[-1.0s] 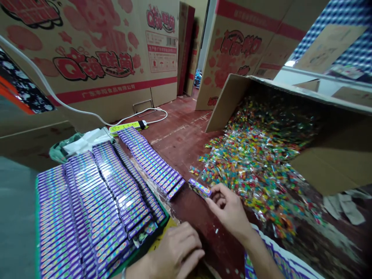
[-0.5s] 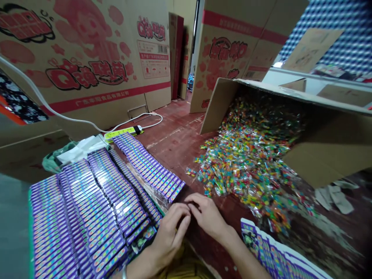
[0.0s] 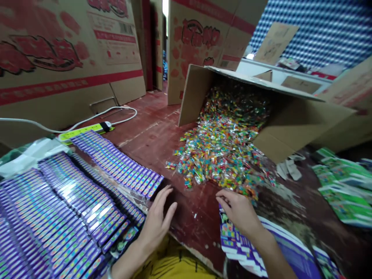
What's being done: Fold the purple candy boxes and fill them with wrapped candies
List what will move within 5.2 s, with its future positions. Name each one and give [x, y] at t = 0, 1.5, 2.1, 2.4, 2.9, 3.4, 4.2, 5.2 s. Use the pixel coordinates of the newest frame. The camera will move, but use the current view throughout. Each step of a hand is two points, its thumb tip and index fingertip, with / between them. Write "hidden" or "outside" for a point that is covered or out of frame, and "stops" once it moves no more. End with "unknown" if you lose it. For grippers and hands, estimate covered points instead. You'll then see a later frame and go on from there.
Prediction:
purple candy box with white flaps: [228, 223] [204, 231] [202, 217] [200, 227] [196, 228] [192, 229] [179, 214] [200, 221]
left hand: [175, 206]/[175, 192] [209, 234]/[215, 234] [200, 215]/[197, 196] [202, 221]/[200, 208] [197, 225]/[195, 206] [194, 219]/[193, 207] [177, 220]/[179, 214] [202, 227]/[198, 206]
right hand: [221, 199]/[217, 200] [214, 235]/[212, 236] [209, 210]/[208, 198] [208, 210]/[207, 214] [199, 209]/[204, 211] [199, 221]/[197, 214] [204, 181]/[200, 182] [206, 207]/[206, 209]

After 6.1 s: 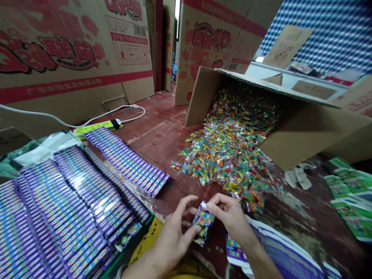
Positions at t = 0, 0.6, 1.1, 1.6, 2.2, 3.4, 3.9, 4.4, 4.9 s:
purple candy box with white flaps: [203, 222] [190, 209] [164, 187] [165, 188] [163, 189] [159, 192] [159, 191] [159, 191] hidden
left hand: [200, 228]/[198, 201] [182, 214]/[185, 191] [163, 176]/[170, 175] [154, 204]/[152, 206] [155, 204]/[155, 207] [152, 200]/[146, 204] [91, 171]/[95, 172] [87, 149]/[83, 143] [101, 144]/[93, 130]
right hand: [208, 205]/[210, 213] [198, 211]/[195, 200] [164, 202]/[168, 185] [168, 192]/[174, 175] [165, 193]/[164, 181] [159, 170]/[151, 165] [162, 163]/[156, 157] [118, 148]/[111, 149] [110, 151]/[101, 151]

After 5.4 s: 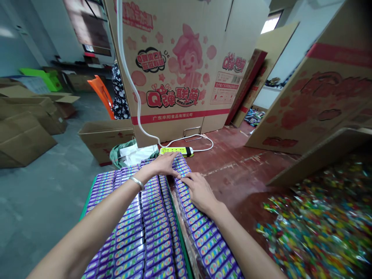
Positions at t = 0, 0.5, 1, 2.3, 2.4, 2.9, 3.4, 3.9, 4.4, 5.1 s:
short row of purple candy boxes: [181, 167] [181, 166] [181, 167] [184, 169] [184, 169] [182, 167] [178, 166] [182, 155] [146, 171] [75, 204]
left hand: [180, 177]/[180, 154] [179, 177]/[180, 154] [178, 178]/[182, 154] [177, 182]/[186, 156] [177, 182]/[186, 156] [177, 179]/[186, 154] [179, 157]/[179, 153] [186, 146]/[183, 137] [156, 160]/[152, 145] [79, 192]/[86, 181]
right hand: [188, 185]/[180, 180] [187, 184]/[180, 180] [187, 185]/[180, 180] [188, 187]/[184, 183] [189, 187]/[183, 183] [184, 181]/[185, 183] [182, 178]/[185, 183] [189, 173]/[188, 176] [154, 202]/[154, 208] [81, 228]/[84, 232]

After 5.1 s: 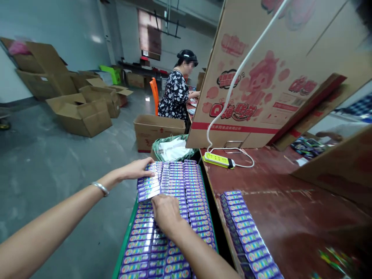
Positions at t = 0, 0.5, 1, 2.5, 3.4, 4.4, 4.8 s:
short row of purple candy boxes: [149, 182] [154, 174] [159, 175] [162, 174] stops
left hand: [156, 174]/[155, 166] [161, 164]/[162, 161] [166, 165]/[168, 162] [160, 160]/[159, 156] [162, 161]/[162, 158] [244, 202]/[241, 193] [254, 204]/[247, 192]
right hand: [155, 203]/[154, 207] [157, 187]/[155, 192] [158, 185]/[155, 189] [181, 163]/[182, 157] [178, 164]/[178, 160] outside outside

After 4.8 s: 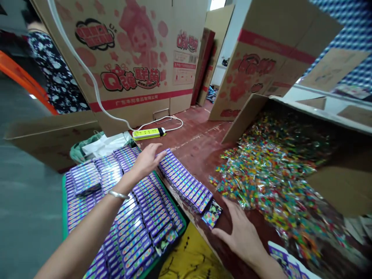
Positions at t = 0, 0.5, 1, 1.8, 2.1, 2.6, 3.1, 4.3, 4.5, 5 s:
long row of purple candy boxes: [185, 181] [185, 181] [188, 184] [185, 162] [188, 160] [203, 170] [206, 172] [202, 183] [197, 186] [194, 189]
left hand: [166, 154]/[164, 148] [183, 192]/[184, 190] [166, 148]/[164, 142] [159, 161]/[159, 154] [161, 167]/[165, 150] [196, 192]/[203, 172] [198, 138]/[196, 135] [197, 150]/[195, 147] unknown
right hand: [218, 226]/[222, 201] [215, 223]/[215, 207] [215, 212]/[222, 197] [209, 153]/[211, 152] [203, 140]/[204, 138] [198, 140]/[198, 139] [201, 134]/[202, 132] [212, 203]/[210, 212] [207, 209]/[205, 217] [205, 213]/[208, 221]

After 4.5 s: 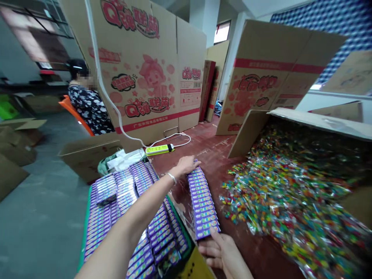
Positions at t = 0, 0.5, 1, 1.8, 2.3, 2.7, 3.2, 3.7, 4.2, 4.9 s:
long row of purple candy boxes: [202, 202] [196, 207] [198, 207] [198, 207] [166, 207] [108, 229] [107, 247] [108, 248] [99, 254] [97, 255]
right hand: [208, 226]/[207, 237] [204, 229]/[209, 240] [202, 238]/[219, 219] [203, 235]/[217, 221] [174, 239]/[187, 213] [116, 270]/[137, 222] outside/[137, 237] outside/[134, 240] outside/[124, 246] outside/[119, 256]

